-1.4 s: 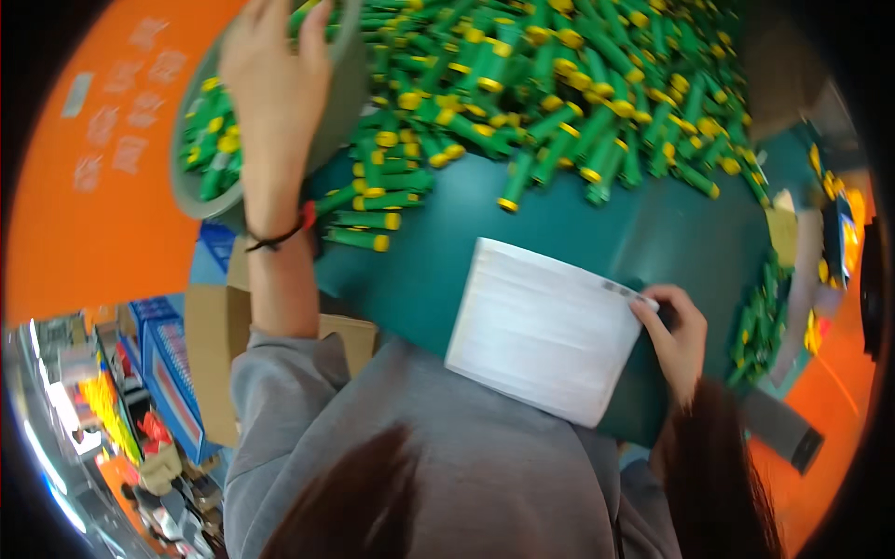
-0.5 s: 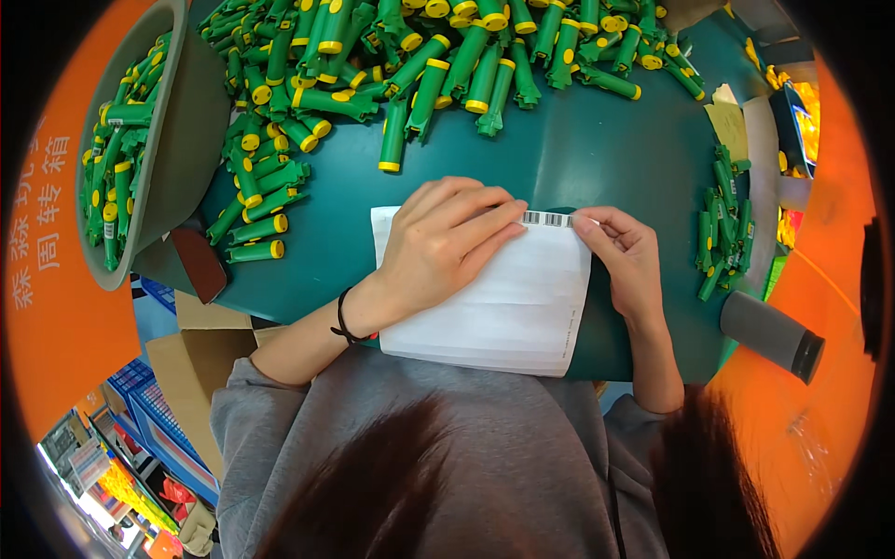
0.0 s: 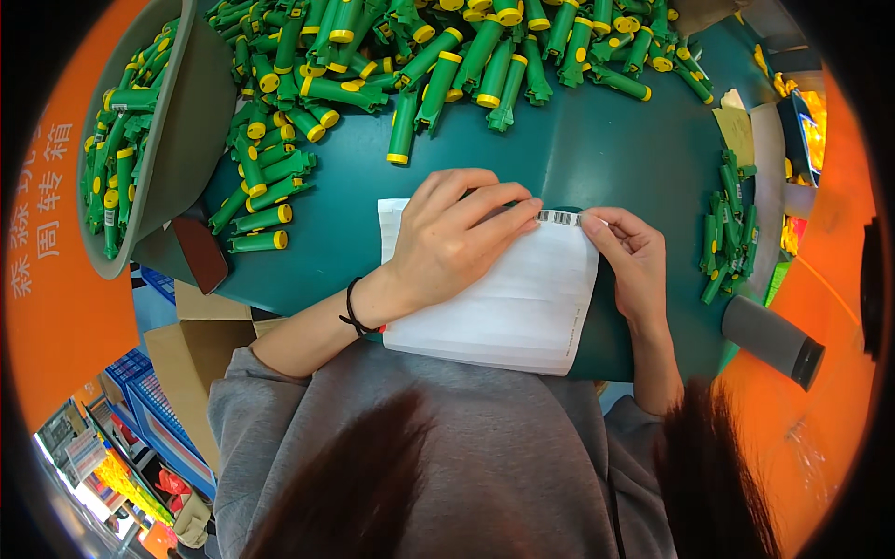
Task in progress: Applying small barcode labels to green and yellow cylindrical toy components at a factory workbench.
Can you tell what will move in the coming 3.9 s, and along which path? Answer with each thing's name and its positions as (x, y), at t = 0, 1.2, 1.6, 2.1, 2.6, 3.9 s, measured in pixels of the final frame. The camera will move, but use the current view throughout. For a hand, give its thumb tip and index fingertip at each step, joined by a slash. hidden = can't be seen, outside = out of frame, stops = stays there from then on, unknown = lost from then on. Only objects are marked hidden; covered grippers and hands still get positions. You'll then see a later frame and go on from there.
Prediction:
white barcode label sheet: (489, 293) (490, 289) (493, 281) (508, 296) stops
green and yellow toy cylinder: (621, 82) (621, 82) (621, 82) (592, 181) (571, 237) (573, 240)
small barcode label: (540, 215) (540, 215) (536, 212) (567, 219) (592, 240) (582, 239)
left hand: (517, 227)/(534, 204) (521, 218)/(518, 206) (516, 216)/(511, 204) (535, 213)/(532, 199) (564, 234)/(562, 221) (582, 213)/(567, 228)
right hand: (587, 223)/(579, 216) (588, 226)/(579, 219) (629, 136)/(637, 117) (603, 203)/(612, 166) (581, 263)/(600, 215) (579, 262)/(592, 213)

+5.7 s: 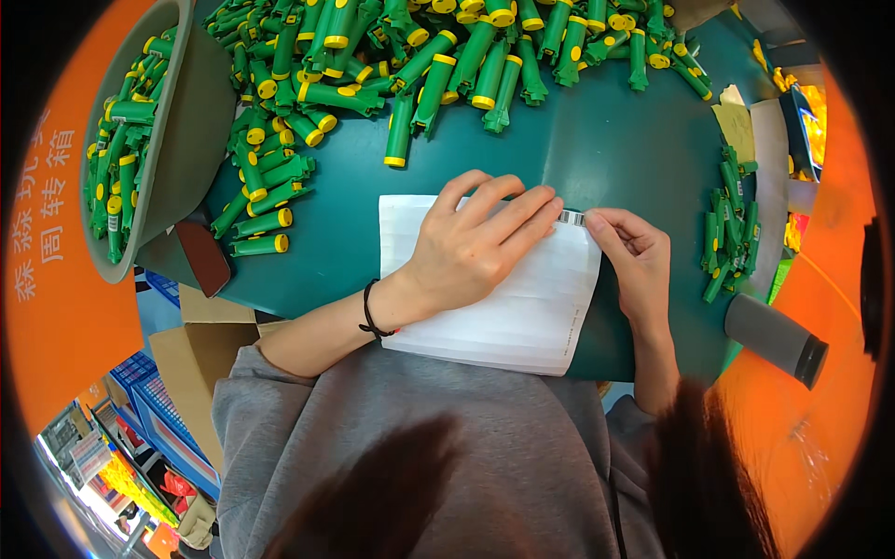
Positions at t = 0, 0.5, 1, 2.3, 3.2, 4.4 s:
white barcode label sheet: (489, 291) (492, 291) (493, 284) (505, 311) (505, 311) (478, 290)
green and yellow toy cylinder: (638, 60) (638, 60) (642, 59) (578, 240) (571, 248) hidden
small barcode label: (564, 215) (559, 228) hidden (595, 240) (590, 243) hidden
left hand: (535, 228)/(550, 205) (537, 232)/(545, 217) (526, 210)/(525, 196) (569, 233)/(571, 222) (568, 239)/(575, 224) (552, 227)/(559, 202)
right hand: (590, 220)/(582, 215) (590, 219)/(581, 216) (634, 85)/(652, 76) (591, 252)/(601, 207) (585, 266)/(598, 218) (588, 217)/(576, 189)

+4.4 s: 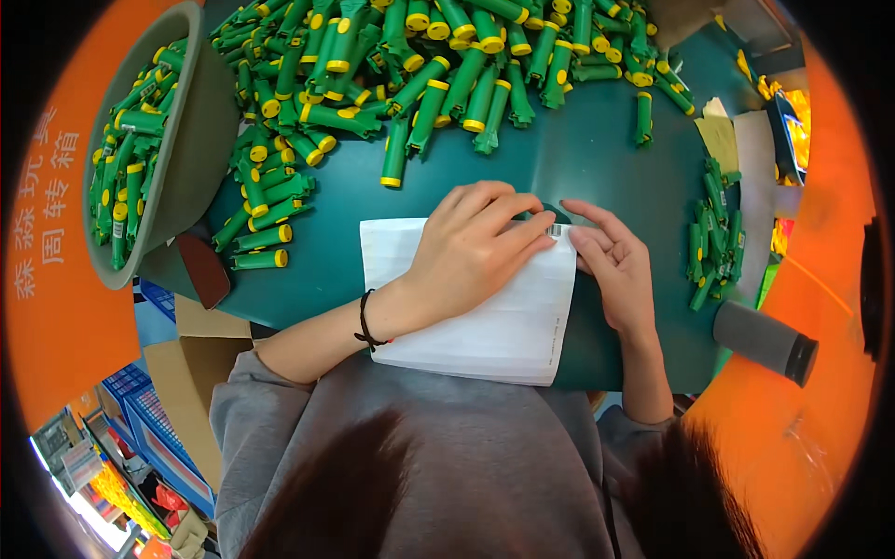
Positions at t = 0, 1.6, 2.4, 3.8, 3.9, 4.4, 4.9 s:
white barcode label sheet: (470, 305) (481, 319) (481, 319) (468, 314) (463, 317) (486, 310) (488, 319)
green and yellow toy cylinder: (643, 119) (542, 241) (552, 250) hidden hidden hidden hidden
small barcode label: (555, 229) (566, 245) (574, 252) hidden hidden hidden hidden
small barcode label: hidden hidden hidden (390, 251) (390, 251) (390, 251) (422, 251)
left hand: (539, 244)/(545, 220) (541, 238)/(543, 226) (558, 251)/(558, 240) (410, 256)/(404, 199) (403, 269)/(407, 225) (451, 242)/(453, 205) (462, 257)/(475, 228)
right hand: (574, 233)/(563, 207) (565, 269)/(580, 224) (566, 276)/(583, 233) (583, 281)/(585, 281) (581, 285)/(585, 286) (580, 237)/(585, 203) (498, 266)/(493, 232)

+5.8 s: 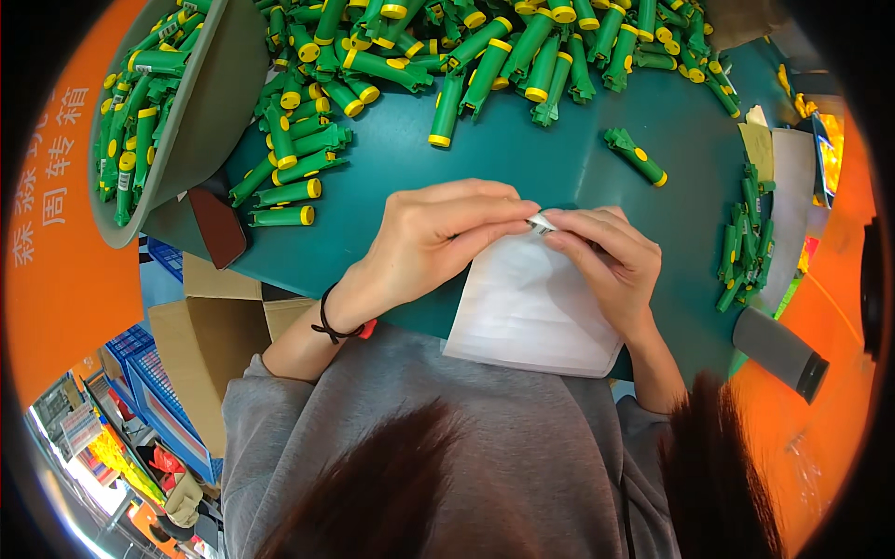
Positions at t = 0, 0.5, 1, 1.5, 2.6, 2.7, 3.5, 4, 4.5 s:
white barcode label sheet: (538, 298) (541, 296) (563, 284) (563, 284) (563, 284) (563, 284) (534, 292) (559, 293) (541, 295)
green and yellow toy cylinder: (636, 158) (636, 158) (639, 158) (611, 215) (592, 234) (592, 234) (101, 84) hidden hidden
small barcode label: (538, 226) (543, 218) (571, 214) (605, 211) (621, 237) (621, 238) hidden hidden hidden
left hand: (507, 231)/(530, 203) (509, 226)/(534, 213) (487, 183)/(491, 171) (571, 203)/(570, 190) (595, 230)/(593, 215) (595, 231)/(593, 215) (123, 32)/(127, 32) (537, 228)/(559, 201) (531, 231)/(558, 211)
right hand: (551, 237)/(553, 213) (560, 224)/(555, 207) (644, 174)/(652, 148) (612, 234)/(612, 200) (600, 255)/(616, 210) (601, 255)/(616, 211) (585, 246)/(605, 218) (590, 236)/(589, 224) (577, 243)/(563, 228)

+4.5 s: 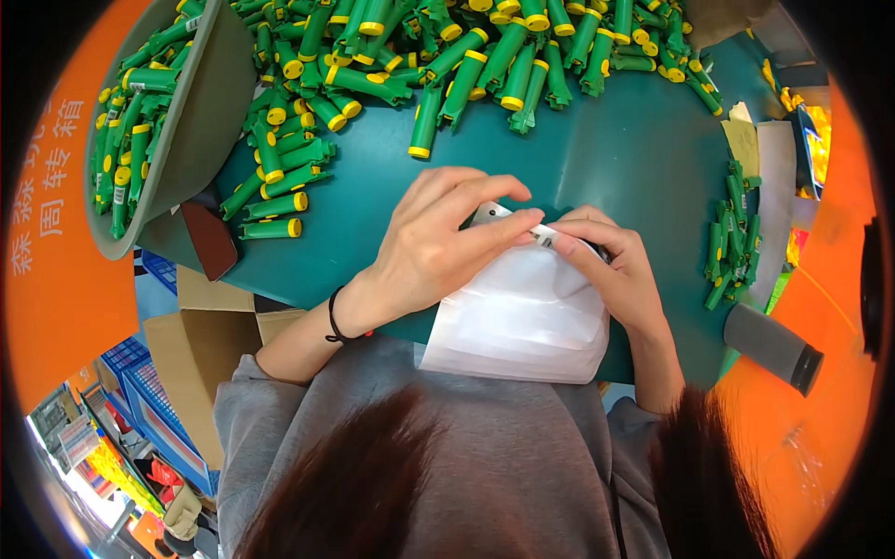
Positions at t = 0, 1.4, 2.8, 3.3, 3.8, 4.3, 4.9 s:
white barcode label sheet: (520, 299) (488, 290) (523, 287) (523, 287) (523, 287) (513, 281) (516, 289)
green and yellow toy cylinder: (530, 96) (530, 96) (518, 176) (540, 199) (536, 202) (297, 83) hidden
small barcode label: hidden (520, 217) (546, 196) (571, 207) (566, 211) hidden hidden
left hand: (510, 237)/(535, 217) (499, 222)/(501, 189) (510, 192)/(505, 176) (547, 205)/(542, 192) (541, 198)/(537, 184) (327, 51)/(333, 53) (504, 223)/(516, 196)
right hand: (557, 248)/(542, 234) (538, 233)/(518, 207) (549, 195)/(550, 156) (566, 228)/(574, 180) (564, 230)/(568, 183) (550, 224)/(564, 168) (546, 223)/(536, 210)

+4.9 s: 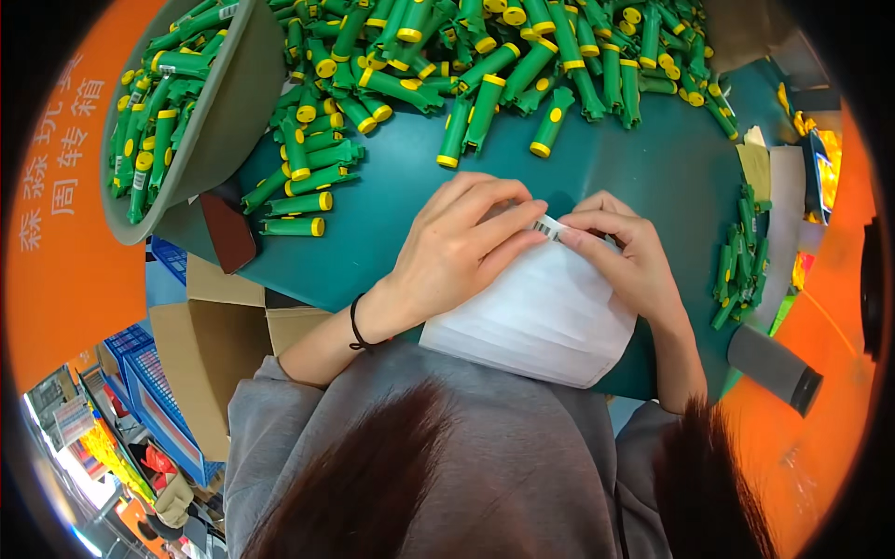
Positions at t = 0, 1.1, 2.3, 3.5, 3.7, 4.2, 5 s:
white barcode label sheet: (534, 302) (525, 298) (535, 304) (535, 304) (535, 304) (535, 304) (508, 298)
green and yellow toy cylinder: (551, 122) (551, 122) (576, 228) (584, 239) (583, 240) (577, 238) (131, 34)
small barcode label: (541, 226) (539, 227) (576, 251) (598, 247) (599, 246) hidden hidden
left hand: (528, 238)/(542, 212) (522, 234)/(518, 227) (543, 238)/(542, 221) (577, 239)/(577, 225) (578, 239)/(576, 225) (592, 241)/(584, 223) (131, 49)/(134, 41)
right hand: (568, 239)/(558, 226) (556, 225)/(538, 222) (585, 254)/(596, 214) (589, 269)/(610, 231) (587, 269)/(609, 232) (591, 270)/(610, 237) (574, 260)/(593, 228)

